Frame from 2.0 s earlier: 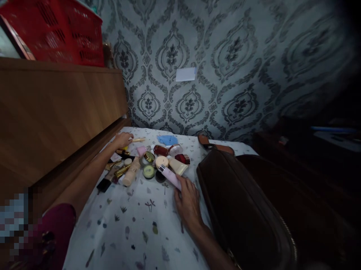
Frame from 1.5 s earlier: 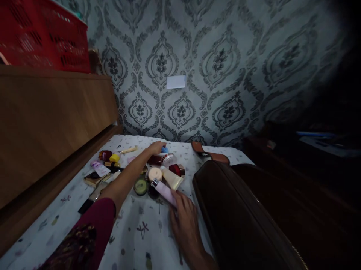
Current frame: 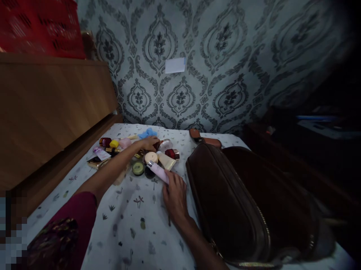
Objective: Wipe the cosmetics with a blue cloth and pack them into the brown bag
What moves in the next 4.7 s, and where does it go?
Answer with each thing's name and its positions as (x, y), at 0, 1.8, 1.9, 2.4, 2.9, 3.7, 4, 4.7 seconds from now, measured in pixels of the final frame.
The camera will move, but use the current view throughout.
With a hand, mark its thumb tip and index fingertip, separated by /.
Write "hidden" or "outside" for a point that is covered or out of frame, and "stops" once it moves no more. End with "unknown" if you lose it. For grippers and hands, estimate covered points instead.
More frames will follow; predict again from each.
blue cloth: (148, 133) (148, 133) (152, 134) (141, 132) (126, 182) (117, 173) (96, 179) (121, 191)
reddish-brown bottle: (156, 145) (138, 143) stops
left hand: (154, 151)/(159, 145) (160, 138)/(160, 134) (155, 135)/(153, 130) (135, 131)/(144, 125) (117, 184)/(125, 176) (109, 177)/(114, 167) (87, 180)/(95, 172) (111, 191)/(126, 180)
right hand: (168, 184)/(164, 171) (169, 184)/(165, 170) (169, 184)/(165, 170) (166, 183)/(165, 172) (165, 183)/(168, 171) (163, 183)/(166, 173) (163, 183)/(166, 174) (157, 187)/(159, 176)

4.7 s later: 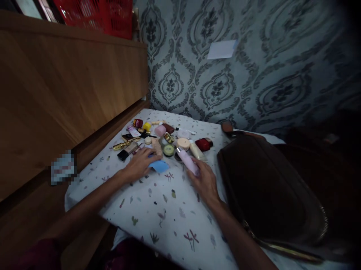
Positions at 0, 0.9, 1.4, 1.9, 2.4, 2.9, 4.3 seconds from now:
blue cloth: (159, 165) (144, 160) (149, 166) (147, 170) stops
pink tube with silver cap: (187, 161) (164, 160) (168, 169) stops
green-gold glass jar: (168, 139) (168, 139) (160, 139) stops
left hand: (147, 163)/(160, 158) (139, 155)/(147, 148) (139, 165)/(142, 158) (133, 170)/(140, 161) (135, 166)/(141, 159) (134, 167)/(141, 160) (135, 169)/(143, 160)
right hand: (189, 169)/(190, 160) (166, 167)/(166, 161) (162, 142)/(164, 137) (160, 143)/(162, 135) (189, 131)/(192, 125) (198, 138)/(201, 136) (168, 131)/(167, 125)

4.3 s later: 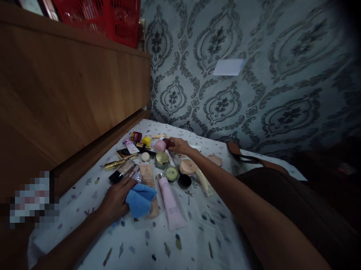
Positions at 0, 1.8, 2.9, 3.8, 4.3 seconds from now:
blue cloth: (141, 200) hidden (169, 240) (187, 258) (156, 244)
pink tube with silver cap: (171, 203) (165, 193) (163, 186) (197, 227) (186, 225)
cream-yellow tube: (205, 184) (205, 184) (205, 184) (228, 193) (216, 186)
right hand: (169, 148)/(168, 141) (169, 205)/(164, 196) (207, 163)/(213, 156) (200, 175)/(200, 168) (185, 181)/(183, 168)

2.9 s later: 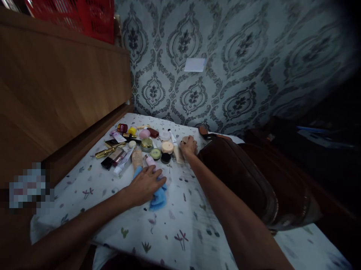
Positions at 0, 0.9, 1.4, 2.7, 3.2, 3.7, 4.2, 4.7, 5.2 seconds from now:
blue cloth: (157, 197) (170, 202) (148, 200) (135, 180) (116, 163) (145, 178) (169, 173) (167, 174) (166, 197)
pink tube with silver cap: (150, 161) (175, 183) (168, 183) (168, 178) (172, 174) (170, 173) (172, 176) (174, 179) (177, 183)
cream-yellow tube: (178, 153) (196, 158) (189, 156) (189, 156) (189, 156) (189, 156) (189, 156) (189, 156) (182, 150)
white tube with blue print: (124, 161) (124, 161) (124, 161) (132, 155) (130, 150) (126, 153) stops
left hand: (151, 188)/(165, 179) (164, 192)/(177, 192) (133, 194)/(150, 185) (119, 174)/(131, 168) (122, 158)/(122, 157) (137, 178)/(146, 169) (165, 170)/(173, 163) (162, 173)/(169, 164) (167, 186)/(166, 182)
right hand: (183, 142)/(188, 137) (178, 151)/(178, 146) (167, 157)/(165, 148) (164, 187)/(165, 168) (172, 181)/(170, 167) (172, 181)/(173, 166) (169, 180)/(168, 168) (173, 179)/(168, 170) (185, 158)/(185, 151)

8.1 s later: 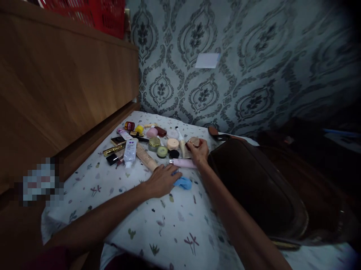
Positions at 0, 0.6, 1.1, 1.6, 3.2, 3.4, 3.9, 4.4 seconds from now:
blue cloth: (183, 182) (191, 171) (160, 170) (168, 172) (179, 182) (177, 178) (164, 175) (175, 176)
pink tube with silver cap: (183, 163) (176, 165) (169, 167) (152, 159) stops
red jar with rose-gold lid: (193, 143) (195, 146) (183, 143) (188, 160) hidden (174, 191) (177, 180) (182, 184)
left hand: (174, 181)/(179, 176) (184, 167)/(190, 165) (152, 164)/(163, 166) (160, 170)/(171, 165) (179, 181)/(179, 171) (171, 174)/(179, 167) (169, 170)/(174, 169) (172, 187)/(184, 164)
right hand: (188, 142)/(197, 139) (190, 144)/(197, 144) (182, 137)/(186, 141) (180, 162)/(190, 152) (171, 190)/(176, 177) (170, 192)/(173, 178) (172, 190)/(176, 172) (179, 183)/(178, 171)

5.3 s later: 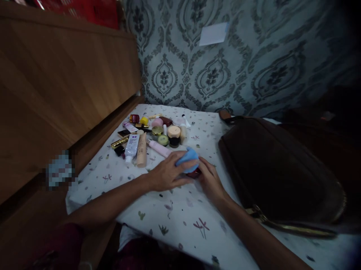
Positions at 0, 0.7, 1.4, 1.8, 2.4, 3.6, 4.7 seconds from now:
blue cloth: (188, 159) (181, 160) (174, 167) (174, 165) (173, 164) (172, 166) (175, 164)
red jar with rose-gold lid: (193, 172) (191, 166) (187, 163) (188, 164) (187, 163) (186, 169) (186, 165)
left hand: (190, 178)/(197, 160) (189, 176)/(189, 151) (182, 159)/(188, 156) (184, 166)/(187, 156) (185, 163)/(184, 156) (184, 163)/(177, 164) (187, 176)/(184, 157)
right hand: (194, 158)/(190, 163) (193, 160)/(187, 159) (183, 171)/(188, 154) (186, 166)/(185, 154) (186, 165)/(191, 156) (182, 169)/(184, 160) (189, 164)/(188, 157)

